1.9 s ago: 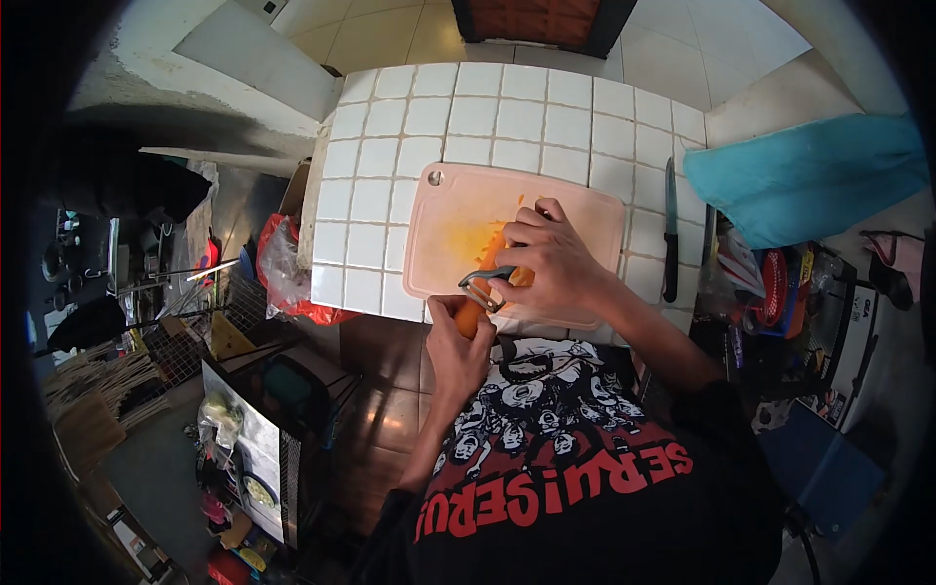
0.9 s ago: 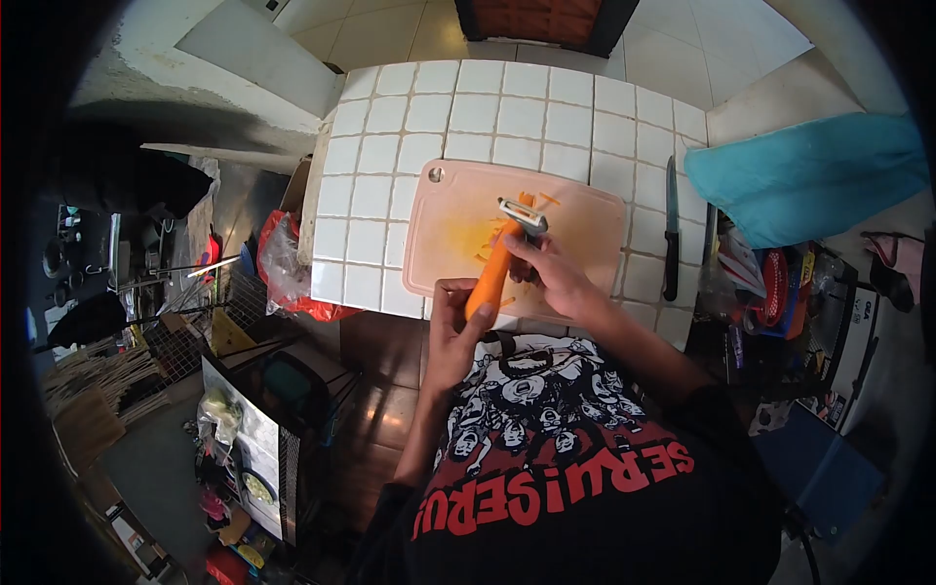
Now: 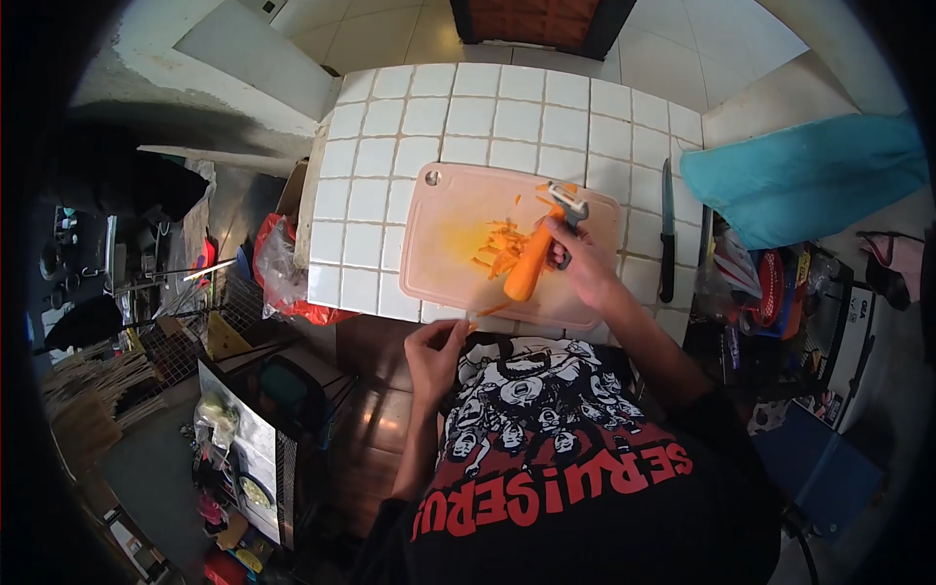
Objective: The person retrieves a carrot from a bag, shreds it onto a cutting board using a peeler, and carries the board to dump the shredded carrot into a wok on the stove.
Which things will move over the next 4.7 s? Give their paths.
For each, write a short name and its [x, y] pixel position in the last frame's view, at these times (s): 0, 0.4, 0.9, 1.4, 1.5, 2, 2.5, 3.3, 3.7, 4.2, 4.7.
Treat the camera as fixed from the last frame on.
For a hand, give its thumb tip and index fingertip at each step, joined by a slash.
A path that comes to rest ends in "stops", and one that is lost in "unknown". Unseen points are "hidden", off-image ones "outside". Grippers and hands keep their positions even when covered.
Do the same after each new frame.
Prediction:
carrot: [535, 250] [569, 228] [555, 254] [542, 269] [540, 270] [504, 279] [463, 295] [485, 267] [482, 283] [483, 298] [483, 291]
Y-shaped vegetable peeler: [569, 206] [603, 193] [579, 217] [564, 224] [563, 225] [566, 213] [541, 231] [496, 285] [507, 255] [544, 225] [495, 284]
left hand: [465, 321]/[464, 321] [488, 294]/[480, 287] [498, 319]/[498, 307] [491, 292]/[492, 281] [489, 283]/[492, 271] [491, 307]/[497, 303] [448, 322]/[458, 310] [483, 318]/[481, 290] [478, 321]/[473, 292] [473, 336]/[469, 309] [483, 325]/[461, 301]
right hand: [550, 221]/[538, 230] [585, 202]/[571, 208] [568, 227]/[557, 234] [554, 239]/[546, 248] [552, 241]/[544, 251] [539, 233]/[525, 242] [546, 242]/[549, 225] [518, 287]/[525, 271] [525, 258]/[534, 249] [555, 225]/[563, 219] [509, 282]/[518, 271]

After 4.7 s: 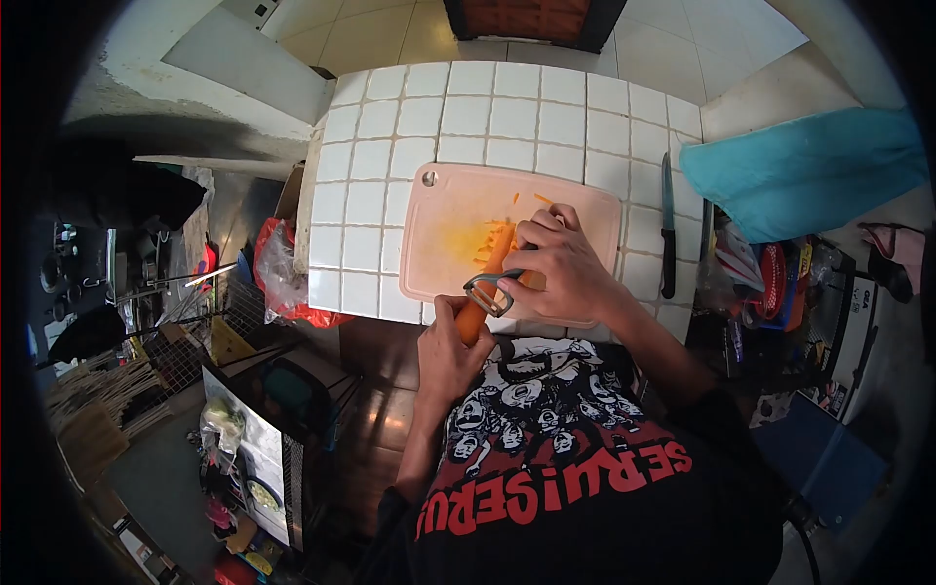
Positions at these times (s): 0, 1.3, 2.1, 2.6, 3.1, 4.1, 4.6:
carrot: [483, 292] [485, 294] [493, 293] [500, 298] [498, 268] [485, 285] [491, 290]
Y-shaped vegetable peeler: [494, 287] [501, 276] [519, 238] [533, 236] [500, 288] [497, 284] [527, 227]
left hand: [483, 327]/[461, 303] [481, 331]/[470, 305] [488, 331]/[470, 304] [478, 317]/[493, 309] [484, 312]/[492, 298] [487, 314]/[476, 295] [488, 326]/[471, 301]
right hand: [508, 284]/[517, 273] [512, 272]/[517, 261] [532, 250]/[514, 225] [562, 261]/[510, 230] [516, 291]/[532, 268] [505, 288]/[521, 270] [535, 231]/[549, 220]

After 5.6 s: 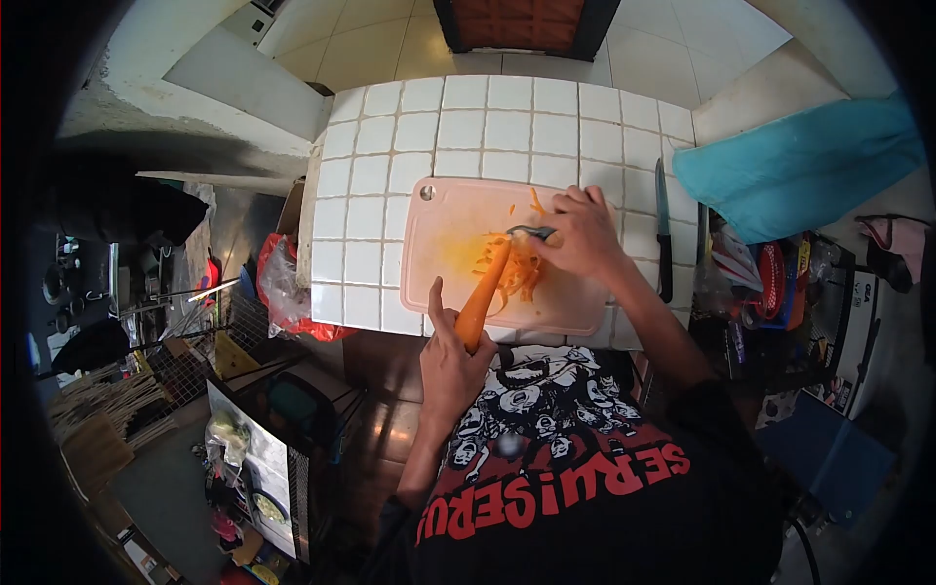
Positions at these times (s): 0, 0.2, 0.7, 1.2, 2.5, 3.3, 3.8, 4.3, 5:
carrot: [483, 295] [481, 292] [486, 278] [486, 294] [474, 299] [461, 290] [482, 302] [464, 299] [474, 295]
Y-shaped vegetable peeler: [528, 237] [526, 237] [495, 281] [535, 221] [538, 222] [537, 254] [549, 206] [537, 250] [498, 287]
left hand: [480, 337]/[434, 280] [481, 333]/[432, 276] [487, 322]/[439, 264] [481, 336]/[431, 281] [445, 318]/[474, 315] [432, 308]/[465, 302] [454, 316]/[485, 313] [439, 315]/[469, 310] [456, 309]/[472, 307]
right hand: [534, 244]/[542, 231] [535, 243]/[547, 230] [502, 284]/[514, 268] [538, 227]/[553, 214] [539, 228]/[537, 235] [550, 252]/[558, 253] [523, 228]/[513, 241] [540, 265]/[550, 255] [514, 292]/[527, 276]

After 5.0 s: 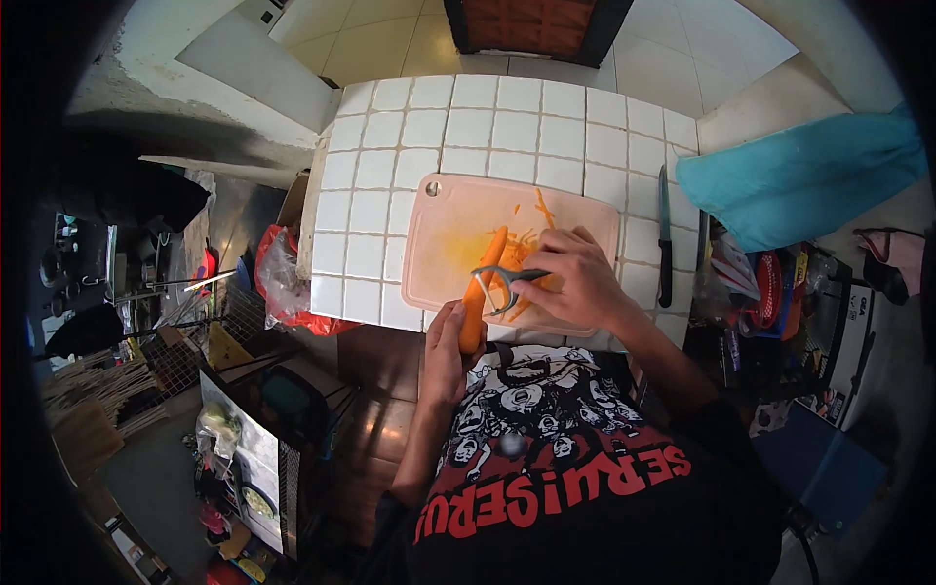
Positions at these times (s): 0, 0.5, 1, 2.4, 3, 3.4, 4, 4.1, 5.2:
carrot: [478, 291] [475, 293] [479, 294] [487, 297] [488, 299] [496, 300] [489, 295] stops
Y-shaped vegetable peeler: [503, 284] [527, 242] [500, 284] [538, 232] [500, 290] [539, 239] [507, 272] [527, 243] [532, 236]
left hand: [460, 304]/[475, 303] [458, 309]/[470, 306] [478, 314]/[471, 309] [485, 332]/[467, 315] [480, 328]/[475, 309] [480, 339]/[480, 320] [476, 331]/[480, 312] stops
right hand: [519, 289]/[532, 274] [541, 249]/[552, 238] [519, 285]/[535, 273] [546, 236]/[558, 229] [511, 290]/[525, 276] [548, 243]/[563, 235] [518, 275]/[533, 259] [537, 249]/[552, 236] [544, 240]/[560, 229]

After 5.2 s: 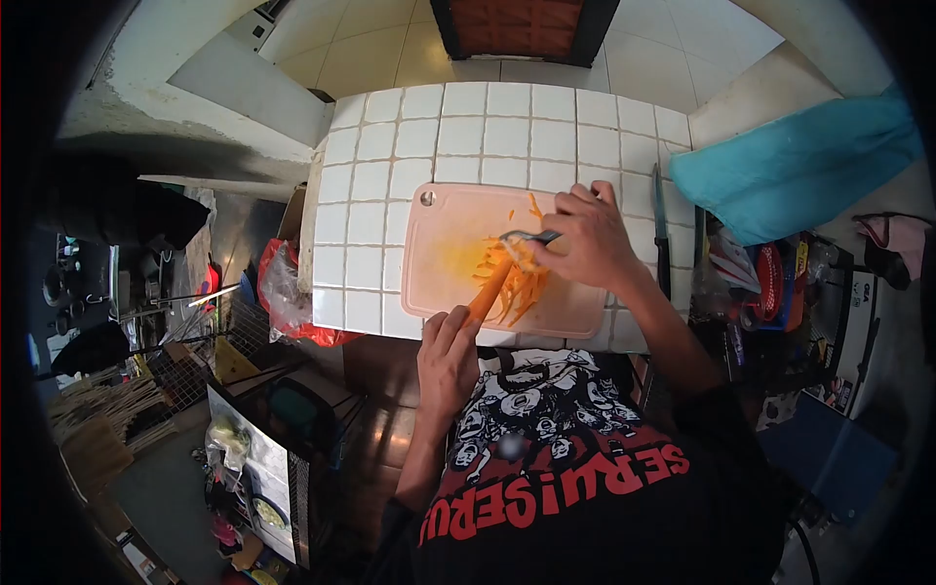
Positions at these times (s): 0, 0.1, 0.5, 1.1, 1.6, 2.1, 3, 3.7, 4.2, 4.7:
carrot: [487, 297] [486, 300] [482, 294] [460, 292] [467, 276] [500, 274] [495, 291] [497, 298] [506, 317] [477, 301]
Y-shaped vegetable peeler: [525, 241] [505, 267] [545, 231] [541, 247] [527, 260] [536, 250] [578, 241] [555, 249] [571, 235] [540, 271]
left hand: [470, 340]/[475, 319] [471, 338]/[478, 318] [466, 338]/[467, 321] [426, 304]/[455, 305] [443, 295]/[481, 280] [470, 287]/[504, 291] [490, 314]/[467, 297] [494, 325]/[475, 314] [492, 342]/[464, 319] [496, 323]/[483, 277]
right hand: [537, 245]/[553, 233] [521, 266]/[536, 251] [548, 235]/[563, 228] [548, 253]/[568, 245] [534, 268]/[546, 263] [542, 258]/[550, 252] [586, 251]/[597, 251] [569, 247]/[577, 245] [574, 245]/[570, 241] [551, 279]/[547, 273]

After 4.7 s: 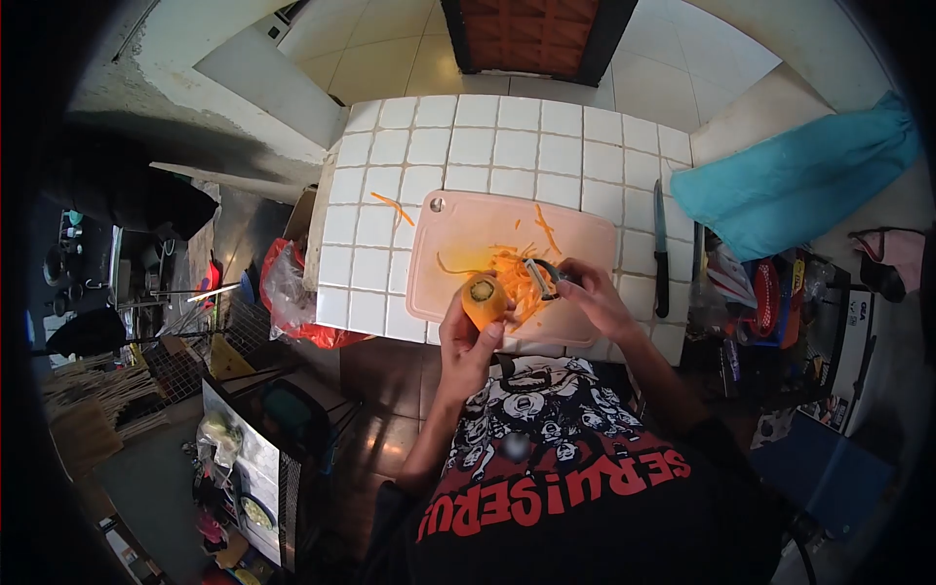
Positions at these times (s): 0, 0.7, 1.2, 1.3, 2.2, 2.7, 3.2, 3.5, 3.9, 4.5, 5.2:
carrot: [484, 301] [419, 301] [395, 217] [400, 221] [449, 256] [461, 251] [516, 281] [490, 270] [515, 284] [489, 265] [460, 261]
Y-shaped vegetable peeler: [544, 278] [558, 260] [573, 274] [569, 277] [547, 249] [538, 257] [546, 263] [550, 267] [547, 271] [545, 272] [574, 272]
long thin carrot peel strips: [393, 208] [393, 208] [340, 256] [342, 255] hidden hidden hidden hidden hidden hidden hidden
left hand: [502, 322]/[491, 279] [442, 295]/[432, 286] [398, 223]/[392, 209] [400, 226]/[394, 216] [458, 270]/[458, 254] [491, 260]/[485, 257] [526, 287]/[525, 270] [516, 273]/[515, 270] [530, 289]/[525, 276] [515, 268]/[509, 270] [476, 268]/[468, 264]
right hand: [554, 286]/[550, 281] [563, 278]/[570, 267] [579, 281]/[582, 271] [576, 283]/[580, 274] [549, 263]/[548, 254] [549, 274]/[555, 262] [553, 281]/[559, 271] [555, 286]/[564, 281] [546, 290]/[551, 279] [546, 293]/[554, 284] [572, 287]/[578, 286]

